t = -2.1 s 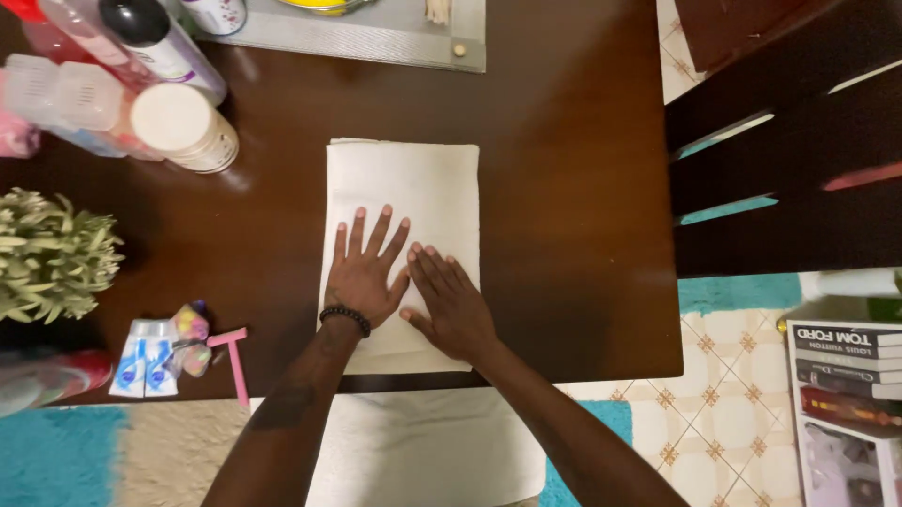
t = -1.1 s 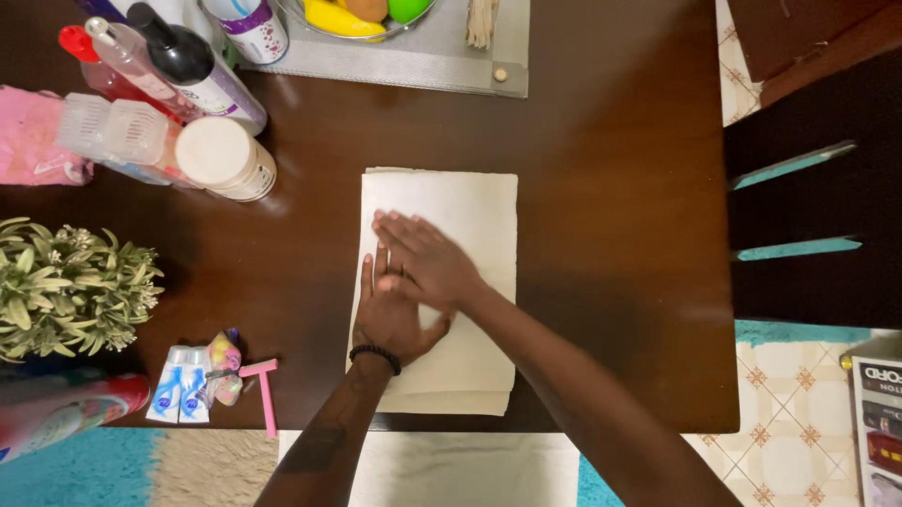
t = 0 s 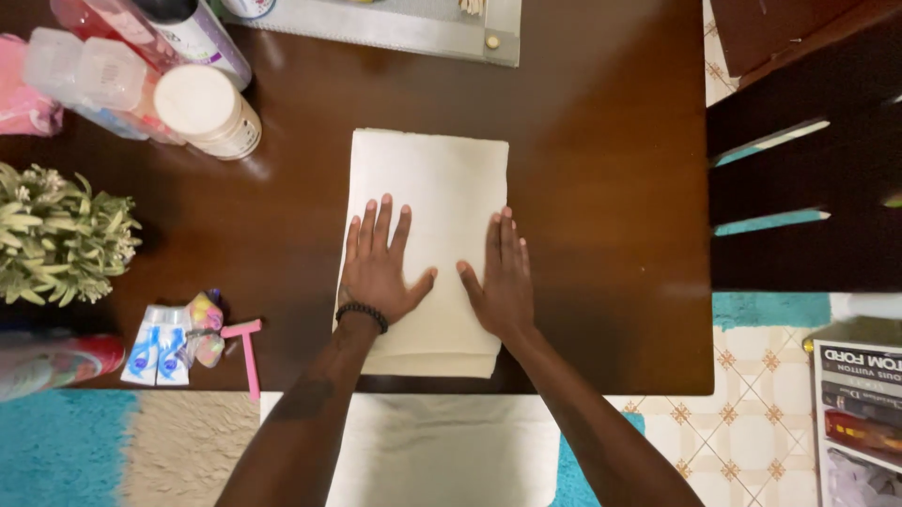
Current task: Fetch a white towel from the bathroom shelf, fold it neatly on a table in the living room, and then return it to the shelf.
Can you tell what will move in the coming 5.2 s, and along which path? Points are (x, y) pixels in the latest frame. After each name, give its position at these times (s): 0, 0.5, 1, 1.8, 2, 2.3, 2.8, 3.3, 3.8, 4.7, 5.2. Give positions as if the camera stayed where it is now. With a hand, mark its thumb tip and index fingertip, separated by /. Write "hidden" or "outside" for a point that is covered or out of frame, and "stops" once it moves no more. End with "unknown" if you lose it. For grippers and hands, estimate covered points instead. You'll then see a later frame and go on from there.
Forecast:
white folded towel: (424, 252) (424, 252) (435, 284) (461, 378) (461, 345) (457, 321) (462, 317) (465, 327) (465, 327) (462, 326) (479, 398)
left hand: (433, 270)/(401, 204) (390, 301)/(337, 261) (385, 352)/(367, 344) (399, 458)/(411, 424) (397, 405)/(400, 381) (401, 309)/(384, 300) (394, 288)/(389, 291) (433, 306)/(433, 275) (476, 338)/(426, 269) (436, 350)/(429, 311) (412, 357)/(424, 310)
right hand: (459, 262)/(499, 215) (481, 344)/(506, 310) (499, 354)/(502, 375) (547, 448)/(537, 416) (542, 393)/(550, 393) (531, 327)/(522, 332) (535, 302)/(534, 304) (507, 315)/(531, 287) (494, 314)/(539, 279) (479, 407)/(500, 372) outside/(499, 423)

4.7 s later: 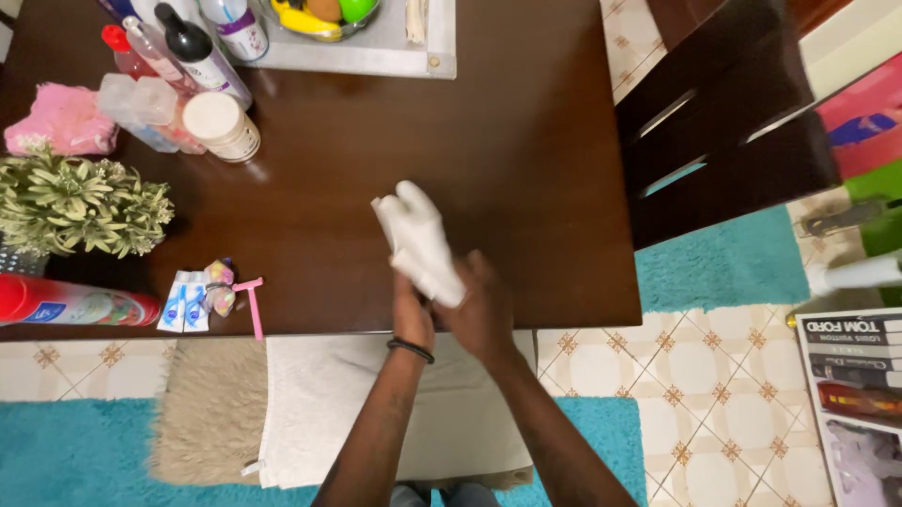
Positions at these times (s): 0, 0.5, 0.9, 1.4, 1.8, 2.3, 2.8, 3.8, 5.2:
white folded towel: (420, 244) (432, 287) (457, 296) (424, 261) (449, 285) (412, 313) (249, 461) outside outside
left hand: (401, 263)/(400, 248) (384, 272)/(397, 248) (360, 281)/(383, 245) (351, 297)/(386, 245) (290, 334)/(368, 271) (344, 364)/(349, 316) outside/(160, 469) outside outside
right hand: (433, 296)/(446, 267) (412, 330)/(427, 263) (412, 476)/(382, 393) (500, 322)/(485, 308) (549, 256)/(536, 237) (498, 265)/(492, 236) (333, 418)/(334, 351) outside outside

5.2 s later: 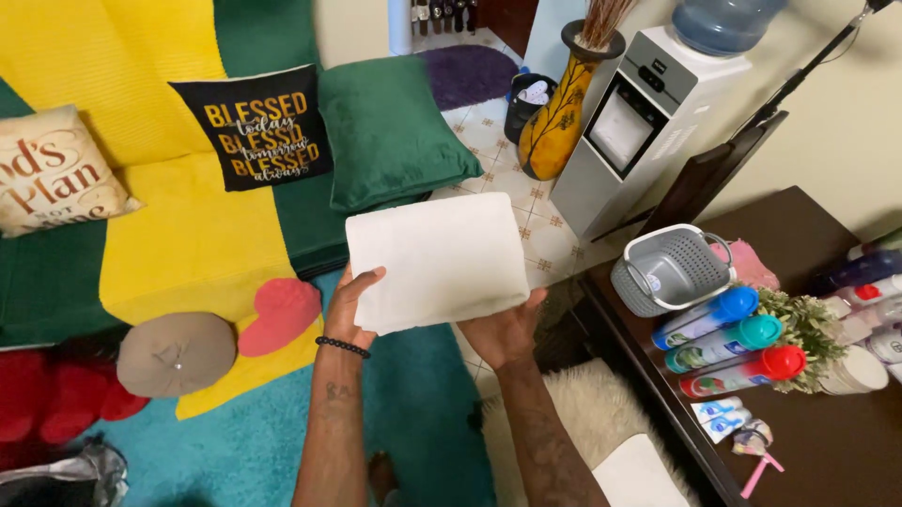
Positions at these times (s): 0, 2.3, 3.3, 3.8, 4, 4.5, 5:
white folded towel: (437, 262) (490, 80) (493, 77) (503, 73) (507, 83) (528, 90) (533, 73)
right hand: (530, 280)/(477, 248) (493, 103)/(497, 95) (497, 98)/(499, 93) (509, 94)/(510, 87) (513, 104)/(514, 99) (536, 101)/(541, 100) (547, 78)/(548, 81)

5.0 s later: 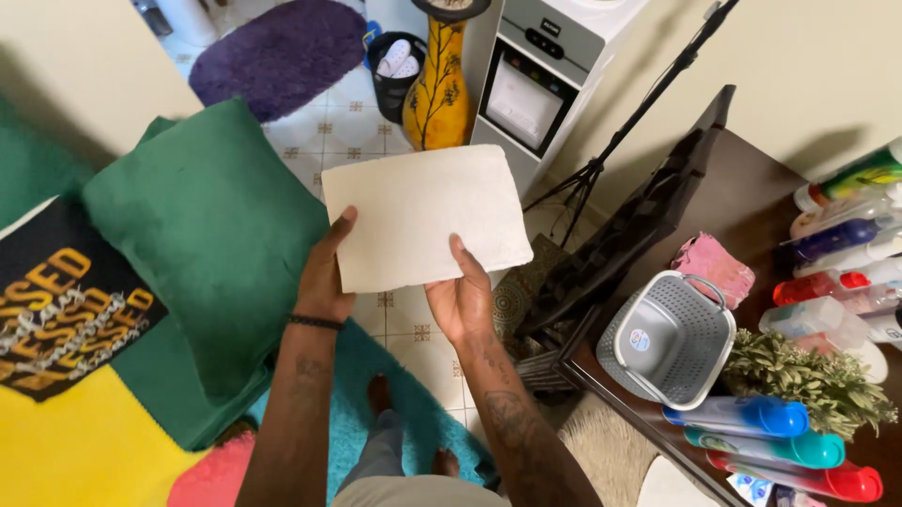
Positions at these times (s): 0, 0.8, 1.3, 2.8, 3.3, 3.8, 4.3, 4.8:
white folded towel: (426, 218) (393, 133) (436, 77) outside outside outside outside outside
left hand: (351, 213)/(367, 201) (336, 115)/(343, 91) (390, 57)/(388, 44) outside outside outside outside outside
right hand: (455, 239)/(450, 213) (474, 137)/(455, 140) (482, 75)/(493, 69) outside outside outside outside outside

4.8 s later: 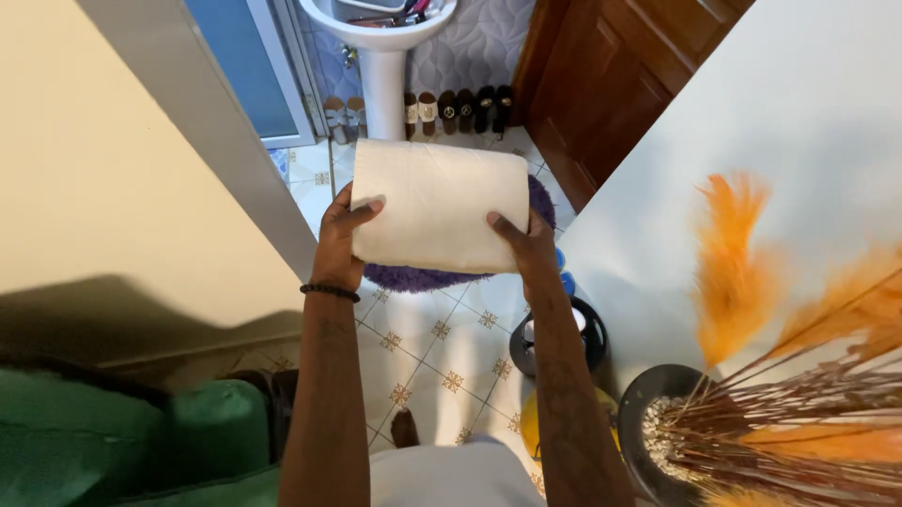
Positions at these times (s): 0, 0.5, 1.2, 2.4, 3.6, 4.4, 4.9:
white folded towel: (440, 206) (431, 146) (452, 63) outside outside outside outside
left hand: (380, 205)/(375, 177) (381, 144)/(374, 123) (412, 61)/(402, 50) outside outside outside outside
right hand: (492, 217)/(501, 203) (475, 151)/(480, 146) (488, 61)/(492, 64) outside outside outside outside

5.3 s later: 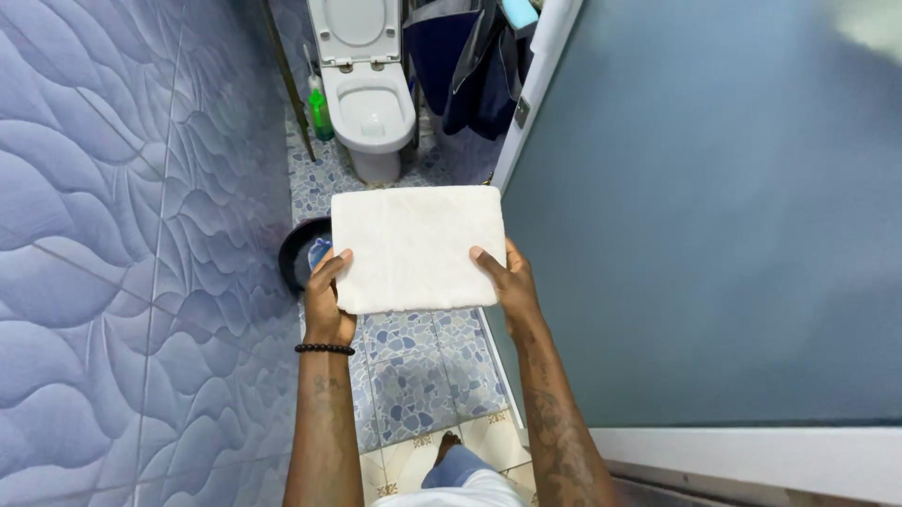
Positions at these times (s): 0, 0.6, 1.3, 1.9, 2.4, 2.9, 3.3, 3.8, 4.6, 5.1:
white folded towel: (419, 249) (401, 178) (362, 103) (378, 32) (375, 31) outside outside outside outside outside
left hand: (345, 255)/(357, 233) (329, 183)/(342, 168) (291, 92)/(304, 91) (318, 31)/(326, 27) (321, 30)/(327, 31) outside outside outside outside outside
right hand: (472, 252)/(482, 235) (454, 184)/(461, 171) (409, 106)/(420, 103) (421, 24)/(422, 25) (415, 21)/(414, 23) outside outside outside outside outside

